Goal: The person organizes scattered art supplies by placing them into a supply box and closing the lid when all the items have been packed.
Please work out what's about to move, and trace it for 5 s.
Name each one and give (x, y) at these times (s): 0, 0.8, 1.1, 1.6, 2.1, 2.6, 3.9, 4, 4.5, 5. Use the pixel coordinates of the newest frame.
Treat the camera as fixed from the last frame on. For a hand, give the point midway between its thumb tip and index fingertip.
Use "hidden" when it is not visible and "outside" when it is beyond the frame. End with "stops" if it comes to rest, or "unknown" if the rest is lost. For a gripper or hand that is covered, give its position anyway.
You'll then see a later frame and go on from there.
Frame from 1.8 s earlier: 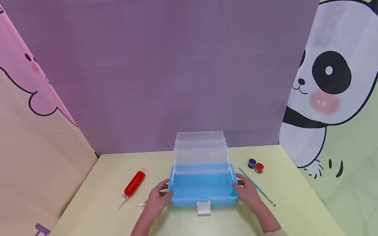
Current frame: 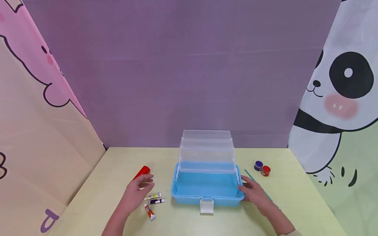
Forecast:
red paint bottle: (142, 173) (142, 173) (142, 173) (139, 179) (140, 177) (142, 177) (167, 168) (170, 168) (182, 168) (192, 172)
left hand: (150, 178) (129, 174) (131, 176) (131, 181) (133, 182) (134, 181) (158, 169) (161, 169) (173, 168) (182, 170)

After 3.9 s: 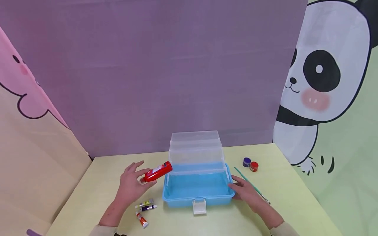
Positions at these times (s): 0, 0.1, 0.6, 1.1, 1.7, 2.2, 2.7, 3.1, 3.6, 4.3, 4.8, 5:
red paint bottle: (157, 172) (160, 172) (173, 171) (183, 174) (192, 177) (194, 179) (196, 184) (193, 178) stops
left hand: (149, 174) (152, 174) (164, 172) (173, 174) (182, 177) (184, 178) (185, 176) (173, 172) (160, 185) (134, 199) stops

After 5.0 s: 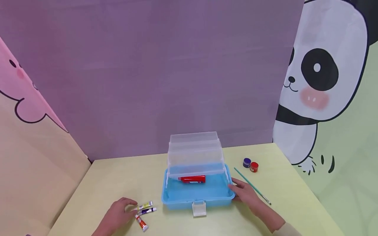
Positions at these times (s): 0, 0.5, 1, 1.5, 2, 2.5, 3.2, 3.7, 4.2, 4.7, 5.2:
yellow paint tube: (145, 206) (144, 206) (145, 205) (140, 204) (139, 196) (143, 184) (156, 171) (163, 164) (171, 160) (177, 159) (180, 164)
left hand: (135, 205) (135, 206) (134, 209) (130, 206) (130, 198) (133, 186) (146, 172) (154, 165) (160, 161) (166, 160) unknown

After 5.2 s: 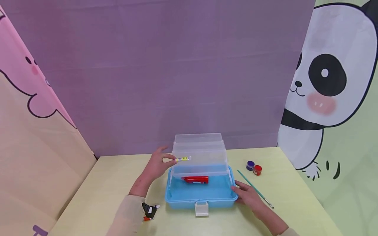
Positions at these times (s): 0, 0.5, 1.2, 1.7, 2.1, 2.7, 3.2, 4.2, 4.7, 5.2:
purple paint tube: (157, 206) (157, 206) (157, 206) (157, 206) (157, 206) (157, 206) (157, 206) (151, 208) (151, 207) (148, 207)

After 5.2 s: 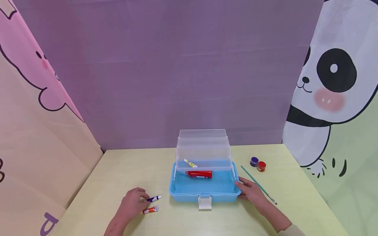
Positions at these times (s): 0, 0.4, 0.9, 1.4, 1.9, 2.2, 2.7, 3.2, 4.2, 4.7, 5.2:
purple paint tube: (153, 199) (153, 195) (150, 188) (149, 183) (151, 178) (153, 174) (157, 171) (161, 167) (169, 164) (174, 161) (180, 160)
left hand: (147, 200) (145, 195) (142, 190) (142, 184) (144, 178) (145, 175) (150, 172) (154, 168) (161, 165) (166, 162) (172, 160)

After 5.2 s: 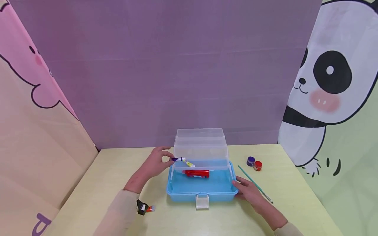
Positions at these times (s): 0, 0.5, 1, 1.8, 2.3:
purple paint tube: (178, 159) (186, 158) (194, 155) (203, 154) (200, 164)
left hand: (169, 159) (177, 159) (185, 156) (193, 154) (190, 152)

